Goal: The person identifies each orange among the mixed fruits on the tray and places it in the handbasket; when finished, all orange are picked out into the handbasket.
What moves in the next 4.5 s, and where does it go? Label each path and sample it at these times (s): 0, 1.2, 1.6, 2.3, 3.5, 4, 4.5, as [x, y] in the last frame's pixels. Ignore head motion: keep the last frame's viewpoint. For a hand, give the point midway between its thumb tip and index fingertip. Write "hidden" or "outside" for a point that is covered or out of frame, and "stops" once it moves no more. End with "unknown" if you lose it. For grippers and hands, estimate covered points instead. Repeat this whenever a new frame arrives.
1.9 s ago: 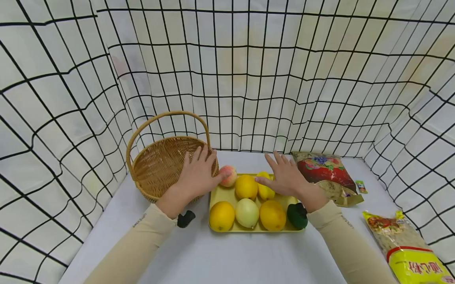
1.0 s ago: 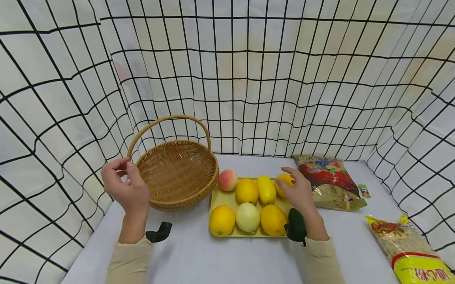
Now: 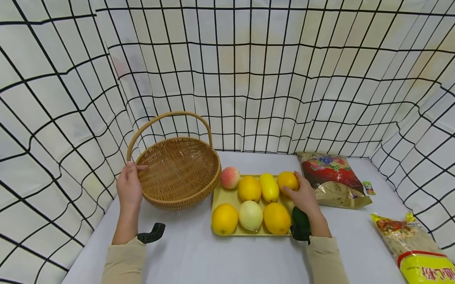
orange: [287, 182] [289, 176] [282, 172] [259, 174] [224, 179] [216, 174] [210, 172]
right hand: [280, 179] [282, 171] [275, 167] [253, 169] [219, 174] [212, 170] [205, 168]

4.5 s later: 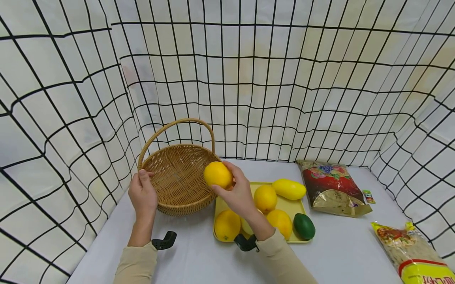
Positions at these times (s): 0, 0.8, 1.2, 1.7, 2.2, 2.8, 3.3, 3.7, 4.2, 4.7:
orange: [218, 176] [202, 177] [197, 183] [192, 190] [188, 185] stops
right hand: [210, 173] [192, 174] [186, 180] [180, 187] [183, 188] [190, 189] [215, 187] [245, 175] [260, 176] [257, 184]

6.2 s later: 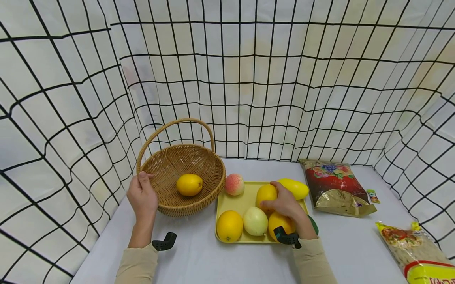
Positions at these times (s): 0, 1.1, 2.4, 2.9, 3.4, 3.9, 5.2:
orange: [267, 196] [256, 183] [221, 182] [213, 180] [197, 186] [187, 191] [191, 195]
right hand: [257, 192] [246, 176] [213, 177] [204, 176] [186, 183] [177, 187] [177, 190]

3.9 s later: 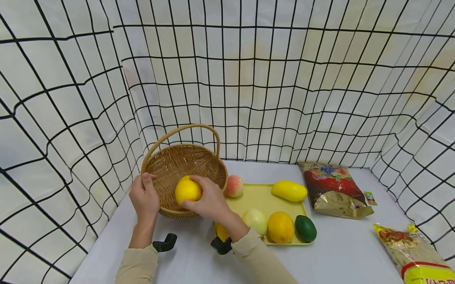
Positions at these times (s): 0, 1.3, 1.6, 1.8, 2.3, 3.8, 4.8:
right hand: [177, 188] [177, 190] [185, 193] [195, 195] [217, 205] [267, 211] [266, 218]

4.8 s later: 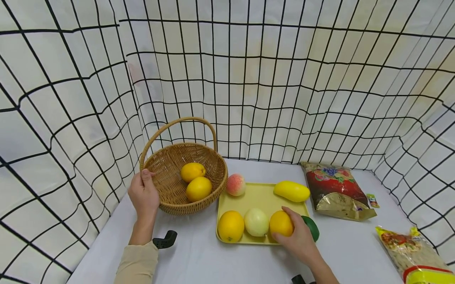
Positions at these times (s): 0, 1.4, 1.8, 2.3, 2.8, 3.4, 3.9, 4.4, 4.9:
orange: [282, 225] [271, 198] [251, 192] [239, 183] [226, 175] [207, 177] [189, 185] [185, 191] [178, 196]
right hand: [269, 217] [263, 193] [243, 188] [231, 177] [217, 170] [196, 173] [179, 181] [174, 187] [174, 190]

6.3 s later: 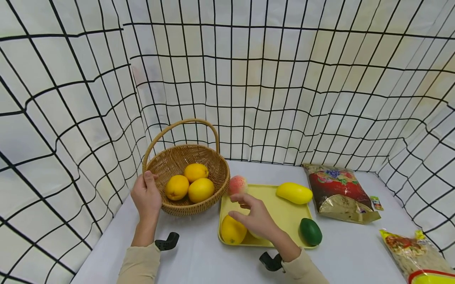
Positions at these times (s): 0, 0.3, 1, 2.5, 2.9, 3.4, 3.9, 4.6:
orange: [232, 230] [232, 230] [236, 228] [240, 206] [238, 196] [219, 185] [203, 187] [192, 194]
right hand: [221, 204] [223, 212] [222, 222] [229, 203] [226, 191] [209, 179] [193, 180] [181, 185]

